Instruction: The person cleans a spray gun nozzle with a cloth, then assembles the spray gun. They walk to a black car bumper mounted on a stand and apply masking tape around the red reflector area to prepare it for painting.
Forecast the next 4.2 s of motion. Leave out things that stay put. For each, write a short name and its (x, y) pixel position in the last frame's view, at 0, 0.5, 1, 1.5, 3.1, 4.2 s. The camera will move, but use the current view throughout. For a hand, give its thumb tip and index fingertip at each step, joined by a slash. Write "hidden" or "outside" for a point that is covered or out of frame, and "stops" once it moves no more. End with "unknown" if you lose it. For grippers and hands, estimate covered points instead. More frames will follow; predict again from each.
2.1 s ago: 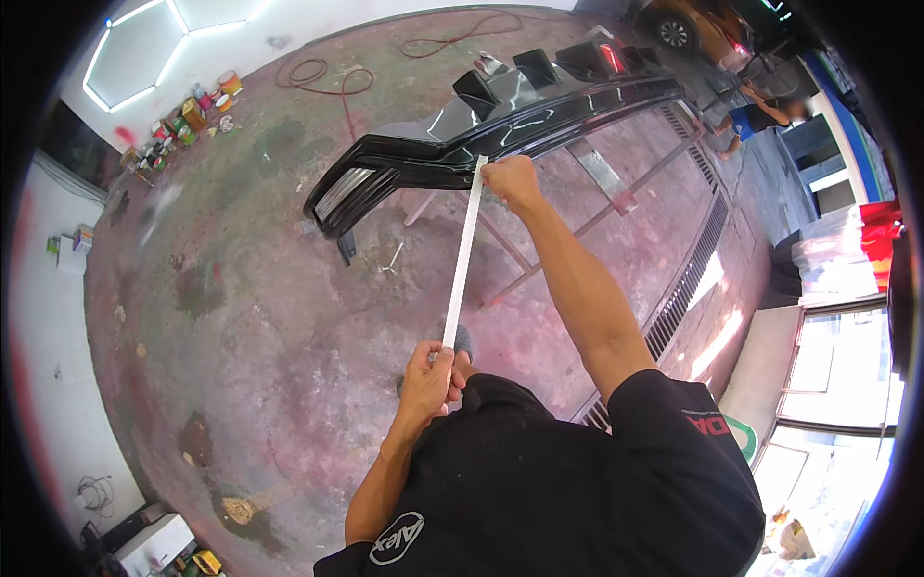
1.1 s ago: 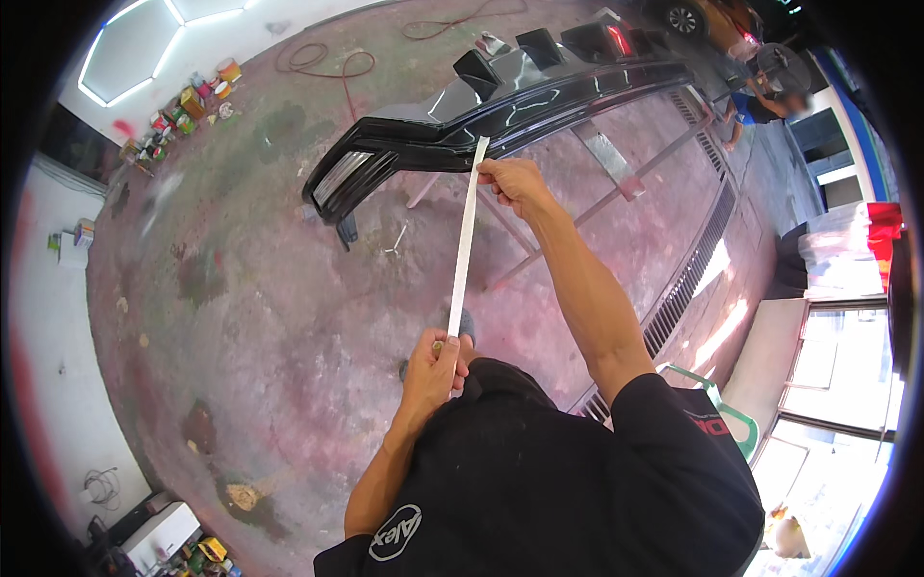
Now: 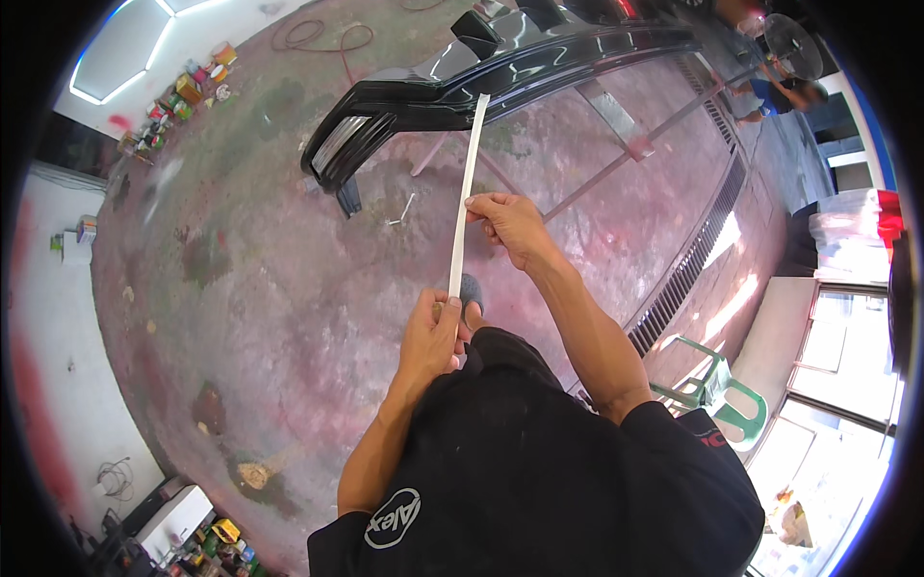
roll of cream masking tape: (448, 309) (444, 311) (435, 321) (421, 267) (203, 507) (179, 565)
strip of masking tape: (465, 196) (463, 196) (472, 191) (467, 197) (226, 496) (166, 556)
left hand: (455, 298)/(455, 304) (455, 297)/(454, 302) (469, 353)/(472, 339) (457, 268)/(458, 274) (239, 516)/(232, 514) (169, 549)/(169, 549)
right hand: (471, 204)/(468, 210) (464, 247)/(461, 252) (467, 255)/(466, 263) (464, 298)/(462, 307) (236, 490)/(232, 490) (162, 559)/(162, 560)

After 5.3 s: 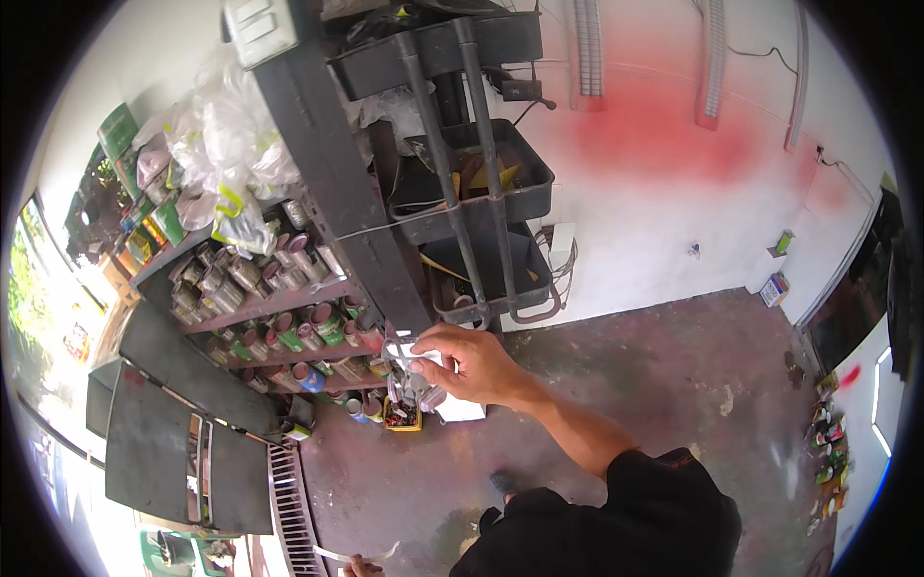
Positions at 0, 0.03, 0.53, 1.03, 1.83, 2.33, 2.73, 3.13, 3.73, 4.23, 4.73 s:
roll of cream masking tape: hidden hidden hidden hidden hidden hidden hidden hidden (599, 420) (652, 475) (726, 561)
strip of masking tape: (355, 561) (353, 552) (398, 516) (526, 550) (588, 453) (585, 445) (591, 432) (589, 439) (580, 399) (630, 458) (713, 549)
black power plug with cord: hidden hidden hidden hidden (529, 175) (512, 109) (502, 104) (509, 102) hidden hidden hidden
left hand: (355, 558)/(366, 564) (355, 551)/(365, 556) (415, 504)/(420, 510) (521, 545)/(525, 550) (582, 451)/(579, 468) (582, 441)/(577, 459) (583, 435)/(583, 446) (585, 443)/(584, 452) (583, 386)/(580, 396) (632, 452)/(628, 454) (715, 551)/(711, 549)
right hand: (416, 370)/(416, 351) (425, 349)/(426, 332) (605, 174)/(591, 175) (564, 202)/(559, 205) (530, 179)/(530, 175) (518, 109)/(515, 115) (500, 93)/(504, 108) (502, 89)/(508, 103) (467, 116)/(474, 120) (493, 248)/(494, 245) (581, 480)/(575, 480)

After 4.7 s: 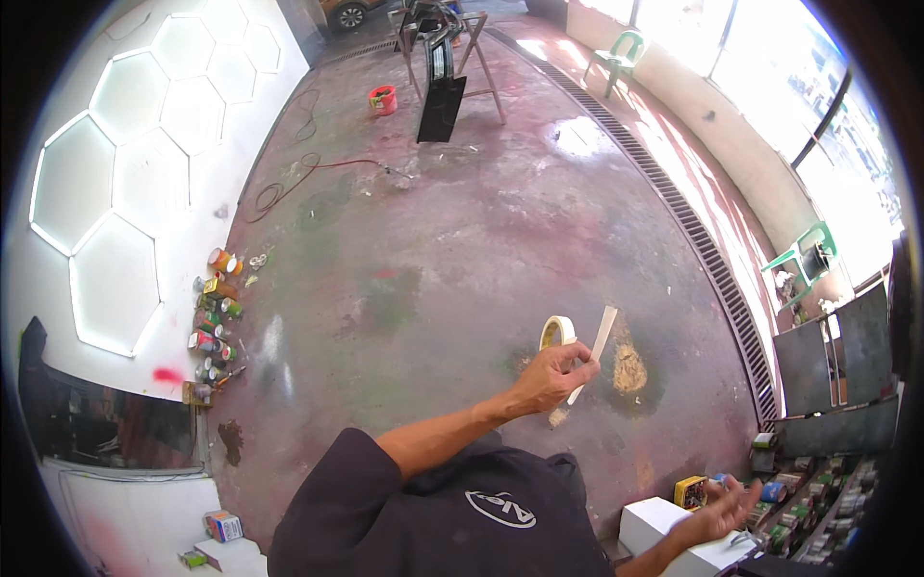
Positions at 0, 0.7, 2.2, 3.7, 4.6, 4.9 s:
roll of cream masking tape: (557, 339) (478, 156) (322, 114) (382, 5) outside outside
strip of masking tape: (586, 368) (508, 150) (363, 33) (401, 3) outside outside
left hand: (589, 365)/(584, 368) (511, 162)/(512, 165) (326, 110)/(315, 114) (382, 8)/(384, 5) outside outside
right hand: (719, 468)/(715, 467) (506, 151)/(508, 153) (364, 31)/(366, 32) outside outside outside

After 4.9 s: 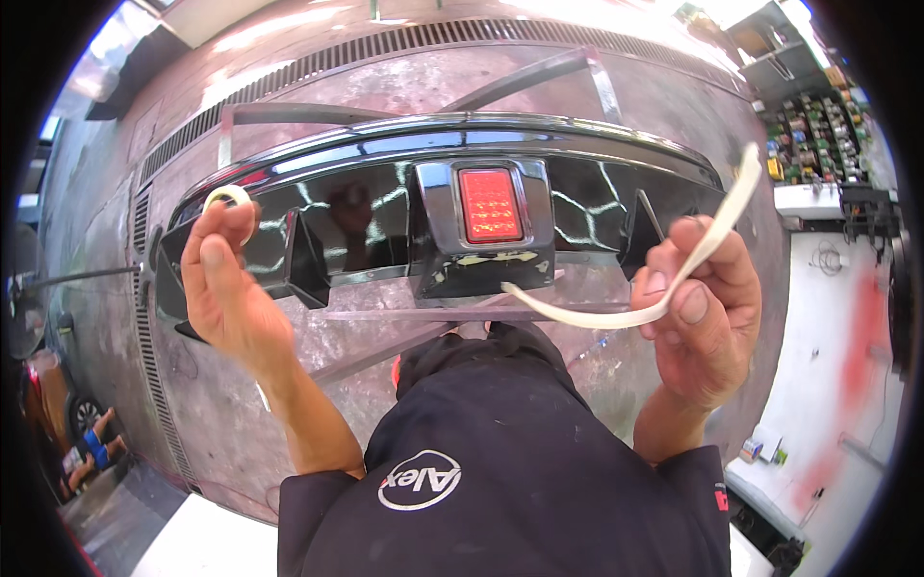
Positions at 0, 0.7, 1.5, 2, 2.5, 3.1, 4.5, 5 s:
strip of masking tape: (657, 307) (513, 227) (519, 230) (519, 230) (518, 227) (521, 224) (519, 240) (518, 255)
left hand: (208, 244)/(219, 202) (512, 260)/(506, 236) (527, 269)/(522, 242) (522, 270)/(522, 245) (522, 274)/(520, 246) (523, 275)/(522, 247) (517, 270)/(517, 246) (513, 294)/(495, 269)
right hand: (684, 290)/(669, 209) (515, 177)/(507, 185) (515, 181)/(514, 182) (516, 184)/(511, 185) (515, 181)/(510, 161) (510, 155)/(505, 156) (558, 236)/(533, 226) (562, 246)/(533, 236)

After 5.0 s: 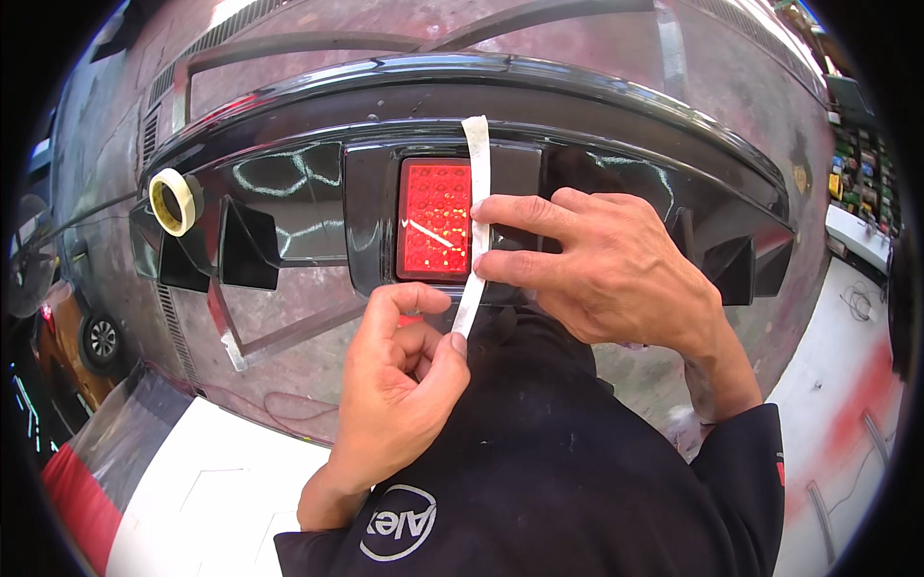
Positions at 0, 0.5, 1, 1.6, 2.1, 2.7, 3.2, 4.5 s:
left hand: (456, 341)/(438, 304) (430, 361)/(440, 325) (444, 368)/(465, 318) (439, 366)/(460, 325) (415, 342)/(456, 320) (377, 318)/(447, 292) (381, 313)/(450, 289) (340, 303)/(404, 280)
right hand: (543, 281)/(500, 266) (564, 278)/(498, 254) (550, 276)/(498, 254) (545, 293)/(507, 278) (553, 307)/(495, 284) (537, 324)/(496, 289) (542, 336)/(489, 284) (532, 334)/(490, 289)

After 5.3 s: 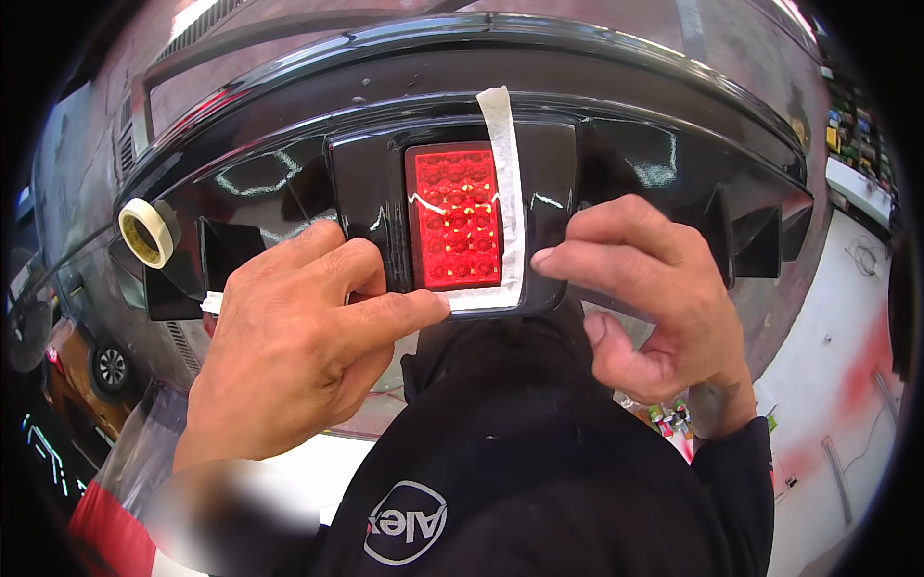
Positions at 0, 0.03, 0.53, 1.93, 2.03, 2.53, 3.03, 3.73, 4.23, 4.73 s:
left hand: (363, 329)/(437, 306) (365, 329)/(438, 305) (365, 319)/(439, 293) (361, 325)/(430, 297) (363, 323)/(431, 296) (359, 334)/(433, 300) (388, 379)/(439, 341) (483, 421)/(495, 380) (473, 415)/(487, 373) (464, 412)/(477, 371)
right hand: (609, 318)/(552, 269) (615, 316)/(558, 265) (584, 305)/(524, 275) (580, 319)/(519, 286) (576, 322)/(520, 288) (597, 291)/(528, 254) (593, 292)/(526, 261) (598, 289)/(539, 264) (599, 291)/(537, 265) (603, 299)/(541, 275)

